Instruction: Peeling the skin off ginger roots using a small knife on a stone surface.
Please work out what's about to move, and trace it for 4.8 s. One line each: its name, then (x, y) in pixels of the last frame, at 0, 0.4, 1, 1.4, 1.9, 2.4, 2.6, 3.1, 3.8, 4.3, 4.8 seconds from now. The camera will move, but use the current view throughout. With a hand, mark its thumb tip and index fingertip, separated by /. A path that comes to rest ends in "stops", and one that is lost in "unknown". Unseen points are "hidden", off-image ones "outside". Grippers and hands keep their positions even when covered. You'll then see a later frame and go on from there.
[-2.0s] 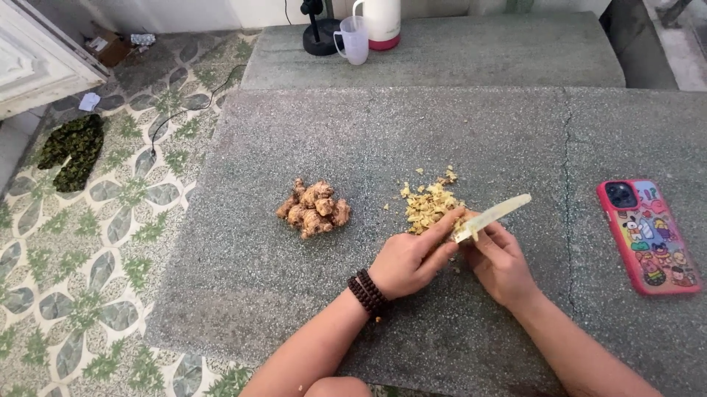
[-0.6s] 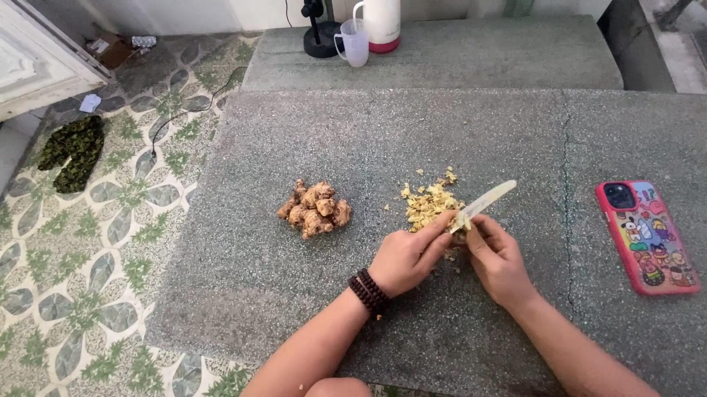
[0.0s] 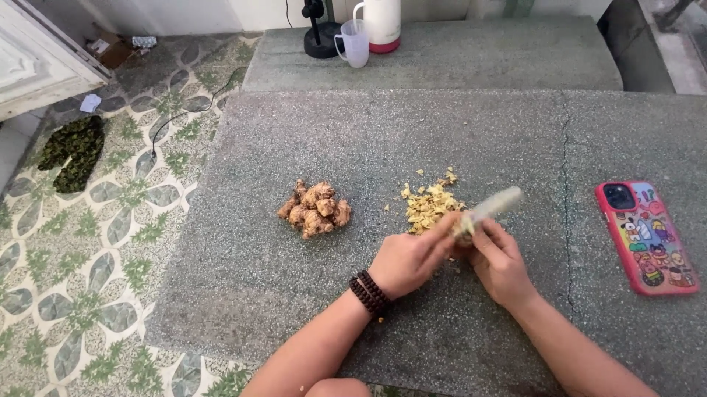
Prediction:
small knife: (473, 216) (477, 227) (477, 227) (481, 236) (483, 245) (483, 234) (483, 242) (485, 246) (484, 237) (486, 247) (486, 243)
left hand: (447, 244)/(456, 211) (451, 251)/(463, 211) (449, 249)/(461, 211) (452, 256)/(465, 213) (456, 264)/(471, 221) (455, 258)/(467, 222) (455, 259)/(468, 221) (459, 265)/(471, 218) (454, 257)/(470, 220) (456, 265)/(470, 221) (459, 265)/(471, 220)
right hand: (476, 232)/(463, 218) (478, 233)/(466, 217) (480, 229)/(471, 211) (489, 222)/(475, 210) (487, 217)/(472, 214) (488, 221)/(472, 217) (487, 220)/(472, 218) (487, 219)/(472, 215) (487, 223)/(472, 217) (483, 224)/(468, 218) (482, 226)/(468, 218)

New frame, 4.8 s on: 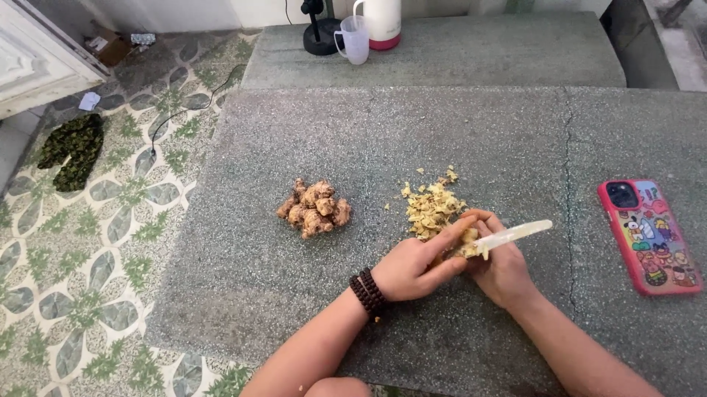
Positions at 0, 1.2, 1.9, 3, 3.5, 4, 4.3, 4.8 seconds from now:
small knife: (487, 243) (464, 232) (458, 271) (452, 274) (455, 261) (459, 268) (466, 288) (477, 290)
small piece of ginger root: (470, 236) (462, 250) (446, 277) (447, 255) (447, 264) (448, 268) (455, 266) (465, 261)
left hand: (460, 264)/(472, 219) (444, 261)/(456, 224) (437, 294)/(445, 261) (439, 296)/(442, 249) (439, 282)/(446, 254) (438, 290)/(446, 247) (440, 305)/(452, 255) (451, 306)/(465, 259)
right hand: (483, 225)/(468, 217) (475, 240)/(463, 228) (454, 269)/(439, 255) (464, 266)/(456, 246) (455, 266)/(446, 252) (462, 267)/(450, 246) (469, 272)/(457, 248) (470, 265)/(457, 246)

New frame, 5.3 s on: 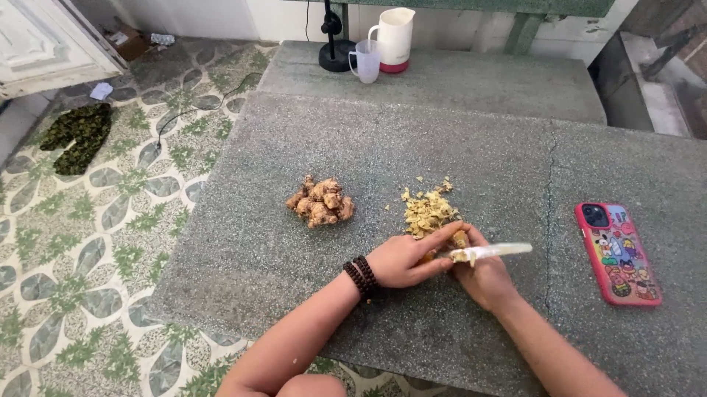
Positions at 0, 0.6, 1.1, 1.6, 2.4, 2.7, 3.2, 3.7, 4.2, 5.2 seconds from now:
small knife: (473, 254) (466, 241) (463, 248) (463, 236) (458, 231) (462, 239) (457, 227) (460, 231) (462, 241) (464, 244)
small piece of ginger root: (461, 240) (451, 241) (448, 242) (448, 245) (446, 246) (448, 246) (447, 246) (445, 246) (450, 241) (452, 245)
left hand: (448, 262)/(463, 223) (440, 258)/(457, 223) (438, 260)/(452, 221) (437, 254)/(450, 223) (433, 252)/(447, 223) (433, 256)/(450, 225) (436, 246)/(455, 222) (433, 252)/(447, 225) (438, 257)/(455, 226) (438, 259)/(456, 230)

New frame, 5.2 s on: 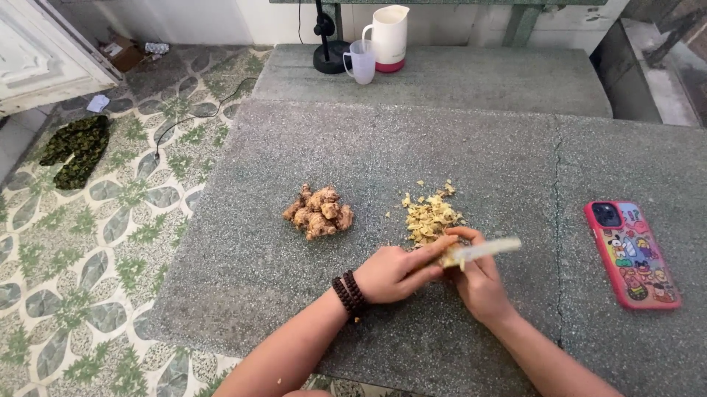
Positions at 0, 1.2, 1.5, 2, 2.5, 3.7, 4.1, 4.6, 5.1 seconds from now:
right hand: (453, 247)/(445, 231) (458, 249)/(453, 232) (460, 250)/(452, 233) (460, 255)/(453, 232) (464, 251)/(459, 231) (463, 256)/(469, 229) stops

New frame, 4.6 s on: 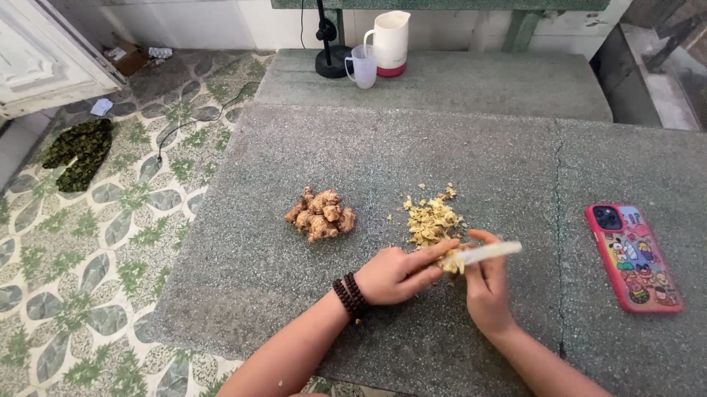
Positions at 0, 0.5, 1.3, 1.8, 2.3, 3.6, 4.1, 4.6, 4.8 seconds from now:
left hand: (438, 270)/(454, 241) (438, 269)/(454, 243) (441, 274)/(458, 243) (441, 274)/(454, 237) (440, 277)/(457, 245) (440, 272)/(454, 245) (438, 273)/(456, 246) (440, 281)/(457, 247) (441, 287)/(457, 246)

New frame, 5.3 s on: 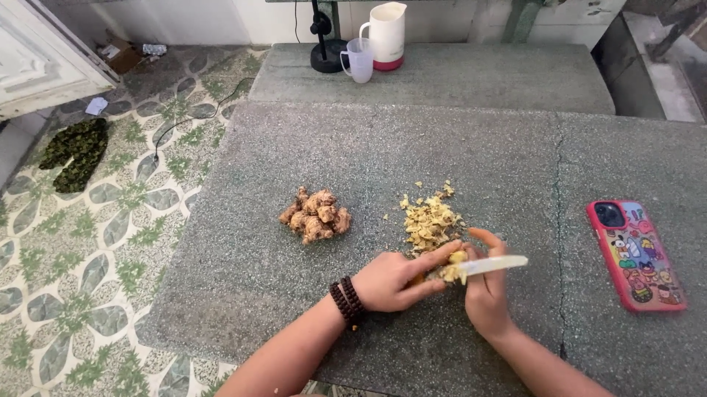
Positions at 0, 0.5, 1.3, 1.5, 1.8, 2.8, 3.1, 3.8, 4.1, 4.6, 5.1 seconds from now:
small knife: (468, 268) (467, 262) (464, 245) (469, 261) (467, 253) (462, 249) stops
small piece of ginger root: (457, 259) (454, 258) (450, 255) (454, 257) (452, 256) (448, 241) (448, 243) (447, 250) stops
left hand: (442, 284)/(455, 241) (440, 278)/(451, 239) (435, 265)/(446, 238) (439, 273)/(451, 237) (438, 269)/(448, 234) (438, 268)/(440, 220) (438, 265)/(442, 223) (435, 264)/(451, 231) stops
right hand: (468, 256)/(468, 232) (464, 257)/(469, 230) (462, 261)/(468, 232) (465, 259)/(470, 229) (465, 262)/(470, 227) (456, 264)/(455, 234) (453, 267)/(455, 226) (447, 266)/(447, 235) (448, 264)/(443, 243) (449, 265)/(447, 238) (450, 266)/(466, 219)

